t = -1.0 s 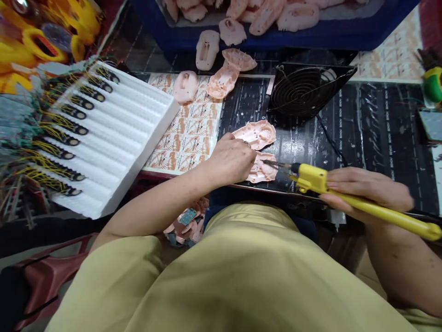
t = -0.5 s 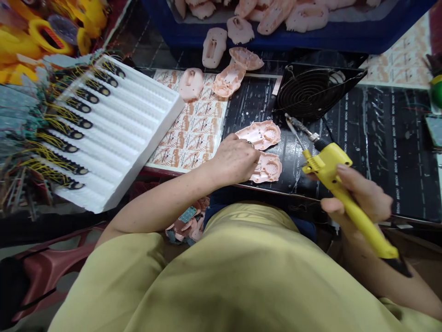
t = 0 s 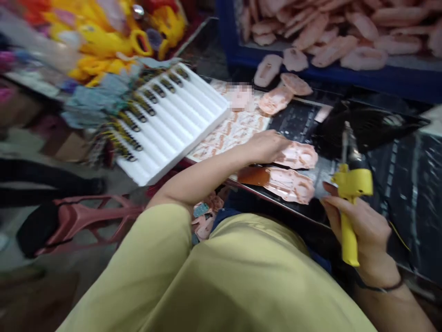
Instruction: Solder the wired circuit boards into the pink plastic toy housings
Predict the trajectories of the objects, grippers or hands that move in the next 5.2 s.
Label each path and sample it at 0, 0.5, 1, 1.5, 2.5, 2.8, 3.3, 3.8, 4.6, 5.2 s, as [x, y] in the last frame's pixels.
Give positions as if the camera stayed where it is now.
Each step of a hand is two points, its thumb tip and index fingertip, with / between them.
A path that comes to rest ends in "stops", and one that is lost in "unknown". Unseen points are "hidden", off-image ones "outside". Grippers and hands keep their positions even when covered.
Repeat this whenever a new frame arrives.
yellow soldering gun: [351, 196] [307, 177] [312, 176] [305, 148] [330, 144] [333, 146] [335, 152] [403, 239] [383, 229] [374, 224]
pink plastic toy housing: [296, 155] [284, 159] [284, 159] [284, 158] [300, 164] stops
wired circuit board: hidden hidden hidden [134, 82] [269, 158] [275, 154] [263, 149] [254, 145] hidden hidden
left hand: [280, 154]/[287, 150] [184, 139]/[185, 133] [123, 110]/[121, 121] [127, 64]/[138, 76] [291, 159]/[294, 163] [285, 165]/[303, 162] [293, 158]/[297, 160] [290, 163]/[286, 162] stops
right hand: [323, 199]/[323, 196] [292, 196]/[289, 177] [295, 192]/[291, 177] [294, 163]/[287, 154] [309, 160]/[305, 153] [310, 159]/[308, 154] [312, 161]/[311, 159] [365, 228]/[405, 210] [346, 222]/[361, 220] [349, 224]/[365, 221]

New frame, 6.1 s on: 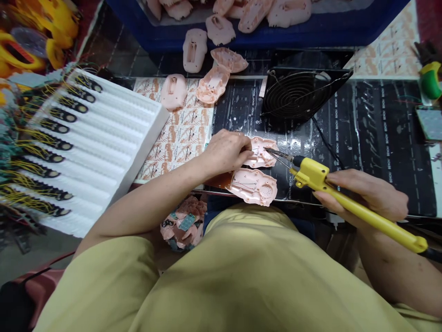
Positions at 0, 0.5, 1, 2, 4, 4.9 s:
yellow soldering gun: [335, 192] [335, 185] [327, 181] [375, 173] [365, 176] hidden
pink plastic toy housing: [213, 83] [213, 83] [213, 83] [213, 83] [213, 83] [232, 160]
pink plastic toy housing: [229, 60] [229, 60] [229, 60] [229, 60] [234, 130] [245, 130]
left hand: [249, 153]/[245, 154] [249, 150]/[248, 149] [250, 147]/[247, 152] [234, 189]/[248, 151] [237, 143]/[238, 145] [236, 157]/[238, 130]
right hand: [311, 192]/[325, 180] [314, 184]/[326, 173] [306, 185]/[320, 181] [374, 172]/[406, 157] [341, 179]/[362, 167] unknown

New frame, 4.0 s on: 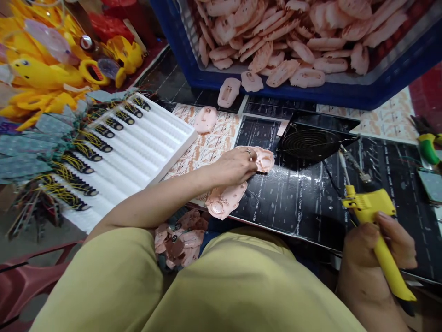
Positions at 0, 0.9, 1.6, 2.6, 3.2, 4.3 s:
yellow soldering gun: [375, 226] hidden [368, 211] [312, 216] [296, 209] [299, 204]
pink plastic toy housing: [227, 196] [247, 185] [263, 208] [263, 208] [269, 203] [261, 206]
pink plastic toy housing: [253, 159] [263, 161] [272, 175] stops
small flat pink piece: [282, 128] [282, 128] [282, 128] [168, 245] hidden hidden
left hand: [254, 170]/[254, 172] [252, 183]/[256, 159] [271, 128]/[279, 118] [171, 222]/[180, 222] [70, 178]/[54, 182] [246, 193]/[253, 171]

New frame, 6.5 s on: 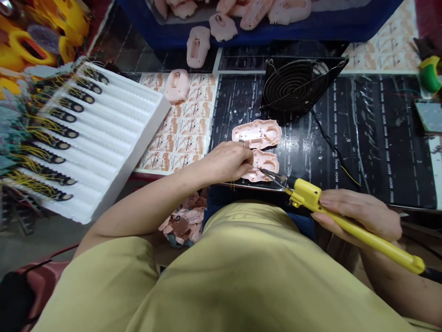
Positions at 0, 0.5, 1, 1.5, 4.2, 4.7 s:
yellow soldering gun: [330, 210] [349, 211] [343, 200] [329, 198] [290, 139] [272, 132]
wired circuit board: hidden hidden hidden hidden outside [167, 134]
left hand: [247, 164]/[245, 168] [247, 164]/[245, 169] [248, 165]/[244, 168] [248, 159]/[244, 165] outside [175, 97]/[180, 111]
right hand: [311, 211]/[319, 208] [324, 210]/[336, 203] [326, 197]/[347, 176] [309, 201]/[320, 200] [284, 155]/[268, 144] [264, 149]/[256, 145]

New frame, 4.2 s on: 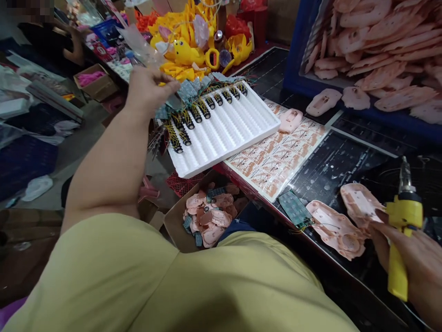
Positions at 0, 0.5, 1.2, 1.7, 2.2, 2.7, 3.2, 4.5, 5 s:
yellow soldering gun: [402, 231] [382, 211] outside outside outside outside outside outside outside
pink plastic toy housing: [365, 207] [356, 204] [366, 209] stops
wired circuit board: [164, 100] [289, 156] [325, 167] [326, 166] hidden hidden hidden hidden hidden
left hand: [192, 78]/[194, 89] [324, 139]/[309, 145] [353, 197]/[350, 199] [354, 197]/[349, 199] [354, 199]/[348, 199] [362, 196]/[361, 197] [354, 204]/[345, 204] stops
right hand: [372, 236]/[370, 218] [357, 217]/[353, 209] outside [426, 289]/outside outside outside [425, 299]/outside [438, 301]/outside outside

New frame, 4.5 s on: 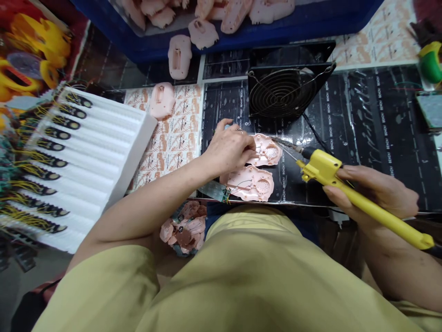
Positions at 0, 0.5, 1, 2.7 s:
yellow soldering gun: [342, 184] [369, 175] [365, 177] [355, 169]
left hand: [253, 152]/[250, 155] [255, 152]/[251, 154] [222, 200]/[233, 160] [173, 169]/[178, 155]
right hand: [321, 185]/[344, 168] [342, 184]/[372, 163] [339, 180]/[361, 160] [325, 172]/[355, 161]

